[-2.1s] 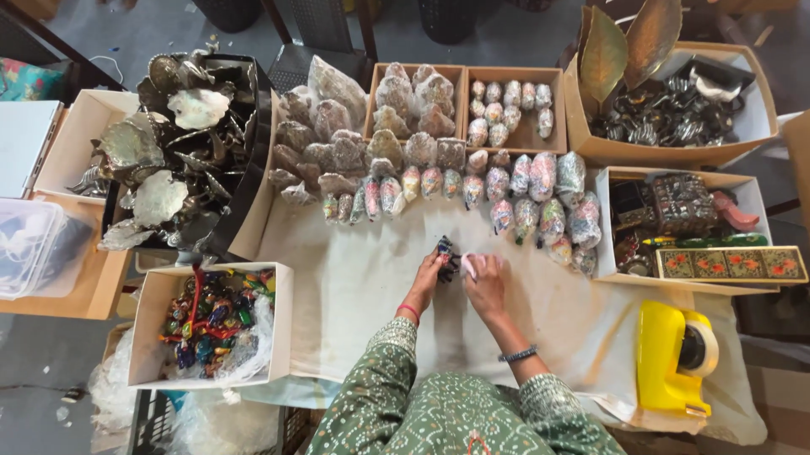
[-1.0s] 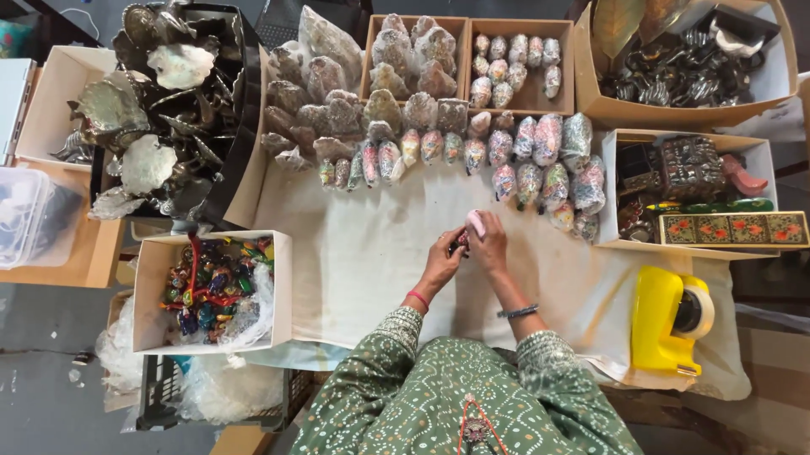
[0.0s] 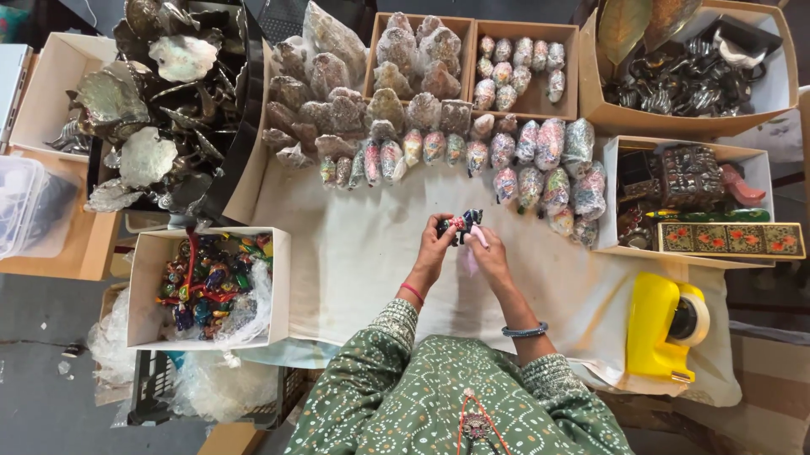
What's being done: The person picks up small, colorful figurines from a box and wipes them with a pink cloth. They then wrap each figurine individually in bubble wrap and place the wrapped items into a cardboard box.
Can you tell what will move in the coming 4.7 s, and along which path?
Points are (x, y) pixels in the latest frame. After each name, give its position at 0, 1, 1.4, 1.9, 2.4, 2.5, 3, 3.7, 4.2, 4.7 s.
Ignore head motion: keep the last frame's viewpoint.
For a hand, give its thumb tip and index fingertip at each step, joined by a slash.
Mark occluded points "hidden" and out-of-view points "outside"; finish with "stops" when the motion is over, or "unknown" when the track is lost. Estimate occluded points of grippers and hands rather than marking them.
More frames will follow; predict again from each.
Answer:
pink cloth: (475, 249) (462, 230) (469, 232) (474, 227) (488, 234) (489, 234) (490, 249) (493, 231) (473, 252) (487, 262)
left hand: (454, 225)/(452, 215) (443, 218)/(461, 214) (435, 216)/(459, 222) (448, 215)/(466, 221) (461, 220)/(462, 221) (463, 221)/(463, 223) (451, 217)/(453, 217) (465, 229)/(467, 223) (462, 227)/(459, 215) (469, 235)/(465, 221)
right hand: (472, 234)/(473, 229) (454, 236)/(460, 217) (467, 242)/(466, 225) (461, 242)/(469, 220) (462, 240)/(469, 231) (464, 241)/(470, 233) (489, 239)/(493, 234) (491, 216)/(489, 217) (474, 231)/(481, 221) (477, 247)/(484, 238)

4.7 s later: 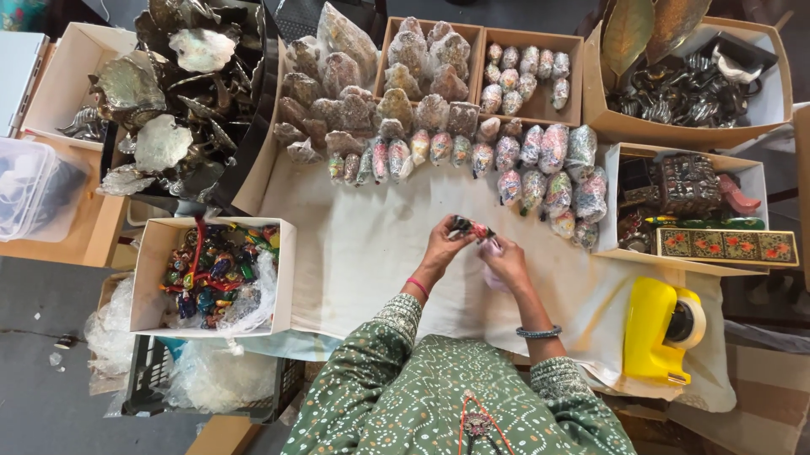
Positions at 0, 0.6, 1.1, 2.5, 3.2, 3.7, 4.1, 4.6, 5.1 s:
dark painted animal figurine: (471, 230) (448, 233) (446, 231) (453, 229) (455, 226) (456, 228) (449, 229) (451, 236) (446, 220)
pink cloth: (491, 264) (477, 221) hidden (470, 265) (466, 236) (470, 256) (455, 209) (459, 207) (457, 251)
left hand: (475, 236)/(471, 223) (455, 235)/(452, 223) (453, 236)/(452, 226) (453, 224)/(447, 220) (456, 229)/(454, 218) (457, 227)/(456, 217) (452, 226)/(453, 216) (460, 240)/(456, 221) (444, 229)/(442, 212)
right hand: (482, 249)/(489, 240) (459, 232)/(459, 218) (448, 213)/(451, 213) (467, 274)/(471, 251) (465, 215)/(463, 209) (469, 257)/(468, 243) (452, 215)/(452, 199) (453, 211)/(460, 205) (458, 265)/(458, 243)

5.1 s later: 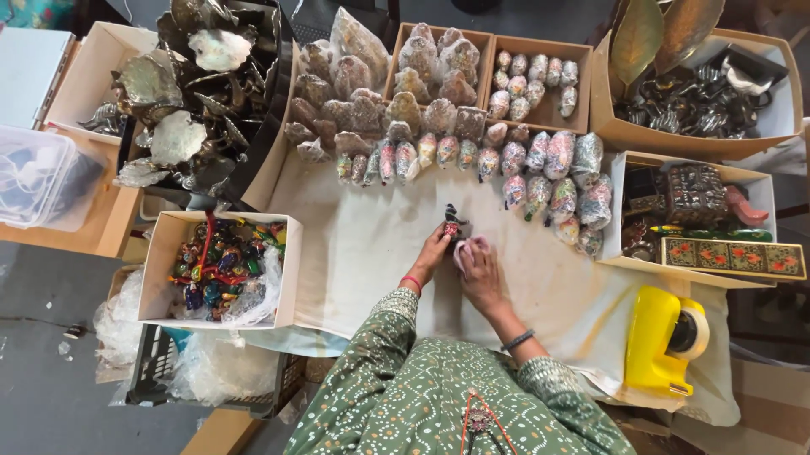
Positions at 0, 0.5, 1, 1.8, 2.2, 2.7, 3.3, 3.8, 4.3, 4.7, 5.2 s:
dark painted animal figurine: (452, 225) (459, 245) (465, 240) (465, 231) (460, 228) (459, 238) (471, 247) (462, 239) (468, 226) (463, 227) (451, 226)
pink cloth: (462, 254) (477, 242) (473, 251) (464, 247) (472, 236) (485, 247) (481, 254) (482, 259) (473, 244) (483, 253) (465, 253)
left hand: (450, 234)/(448, 217) (446, 233)/(459, 232) (457, 232)/(465, 236) (455, 233)/(464, 228) (451, 225)/(461, 224) (446, 231)/(459, 232) (462, 236)/(471, 241) (452, 232)/(463, 237) (460, 222)/(467, 228) (458, 226)/(464, 229) (449, 226)/(454, 225)
right hand: (462, 268)/(463, 245) (474, 241)/(478, 225) (474, 240)/(472, 240) (470, 253)/(476, 237) (473, 250)/(477, 229) (490, 252)/(494, 233) (478, 251)/(484, 239) (484, 261)/(488, 239) (466, 249)/(471, 227) (476, 248)/(487, 236) (469, 264)/(468, 245)

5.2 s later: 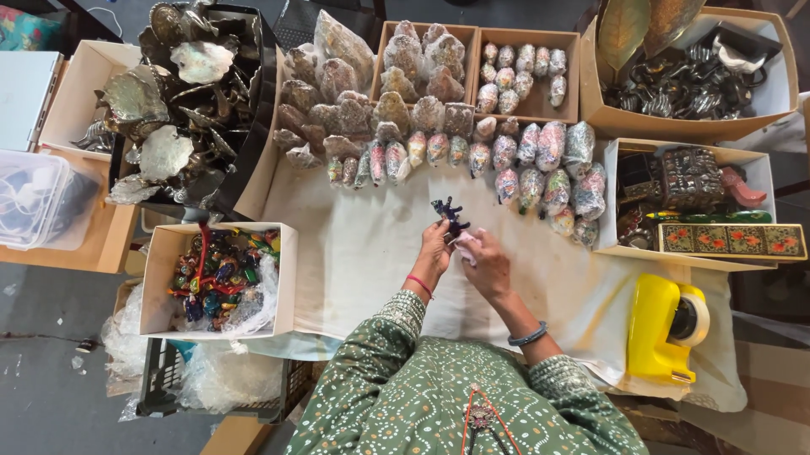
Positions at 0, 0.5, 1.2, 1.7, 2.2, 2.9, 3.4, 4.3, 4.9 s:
dark painted animal figurine: (449, 219) (459, 227) (458, 233) (459, 241) (458, 236) (461, 235) (460, 220) (478, 217) (470, 224)
pink cloth: (467, 246) (477, 235) (468, 229) (478, 232) (470, 231) (534, 290) stops
clear bubble wrap sheet: (257, 301) (257, 301) (257, 301) (257, 301) (257, 301) (257, 301) (257, 301) (270, 300) (275, 278)
left hand: (448, 218)/(452, 218) (454, 221)/(463, 222) (450, 214)/(469, 222) (446, 212)/(459, 228) (449, 214)/(457, 235) (447, 220)/(453, 222) (375, 251)/(378, 246) (290, 283)/(272, 280) (251, 273)/(249, 263)
right hand: (468, 254)/(466, 236) (469, 248)/(467, 235) (470, 242)/(468, 222) (478, 228)/(483, 214) (464, 221)/(467, 224) (478, 253)/(491, 238) (467, 223)/(462, 210) (485, 221)/(479, 197) (370, 264)/(367, 237)

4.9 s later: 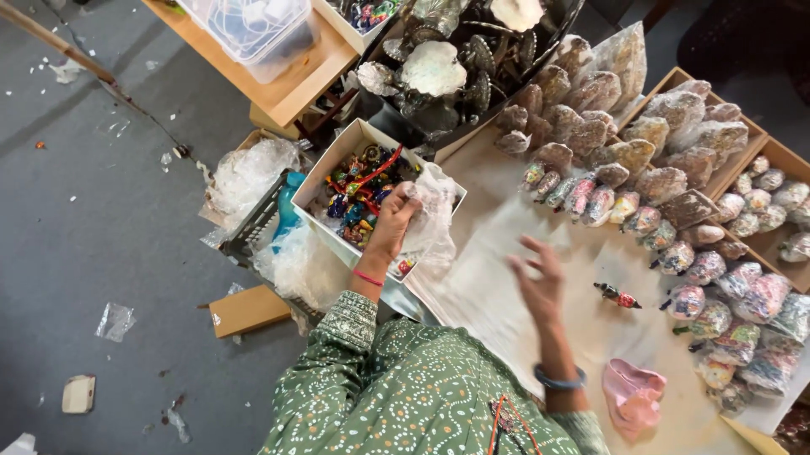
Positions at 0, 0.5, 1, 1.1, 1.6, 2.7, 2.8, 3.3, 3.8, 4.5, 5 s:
clear bubble wrap sheet: (432, 215) (461, 217) (512, 226) (518, 225) (501, 273) (514, 288) (524, 290) (536, 329) (523, 334) (514, 341) (545, 379)
left hand: (421, 199)/(425, 189) (440, 193)/(442, 190) (489, 228)/(479, 208) (514, 255)/(504, 222) (467, 212)/(473, 216) (513, 216)/(514, 206) (527, 251)/(534, 236) (524, 307)/(530, 274) (521, 311)/(529, 280) (522, 306)/(527, 277) (519, 296)/(526, 270)
right hand: (514, 258)/(528, 236) (510, 236)/(504, 239) (519, 244)/(516, 243) (526, 245)/(517, 244) (556, 270)/(548, 276) (551, 275)/(548, 282) (555, 282)/(552, 291) (586, 344)/(605, 334) (531, 293)/(534, 295) (531, 360)/(543, 356) (605, 448)/outside

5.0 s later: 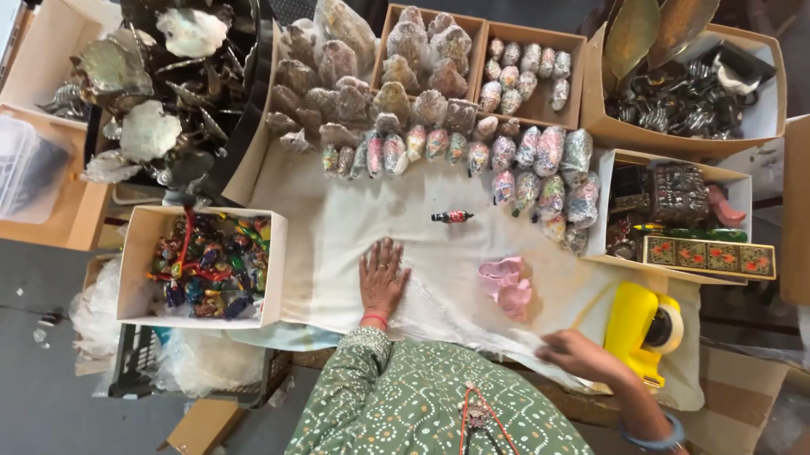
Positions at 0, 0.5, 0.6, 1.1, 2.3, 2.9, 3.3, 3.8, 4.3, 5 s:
clear bubble wrap sheet: (466, 329) (761, 340) (691, 298) (519, 212) (427, 230) (424, 227) (449, 234) (450, 235) (459, 245) (437, 257)
small bubble wrap piece: hidden (383, 264) (369, 257) (211, 283) (224, 286) stops
left hand: (409, 269)/(400, 243) (368, 249)/(365, 242) (344, 241)/(345, 245) (224, 289)/(202, 274) (431, 227)/(439, 232) (434, 225)/(447, 231) (440, 232)/(443, 241) (441, 237)/(445, 244) (460, 267)/(459, 262) (445, 269)/(446, 273)
right hand: (534, 356)/(540, 358) (773, 366)/(762, 367) (719, 344)/(709, 331) (521, 224)/(514, 216) (457, 249)/(459, 245) (478, 245)/(482, 226) (461, 243)/(459, 247) (467, 253)/(480, 227) (474, 251)/(474, 244) (564, 282)/(567, 280)

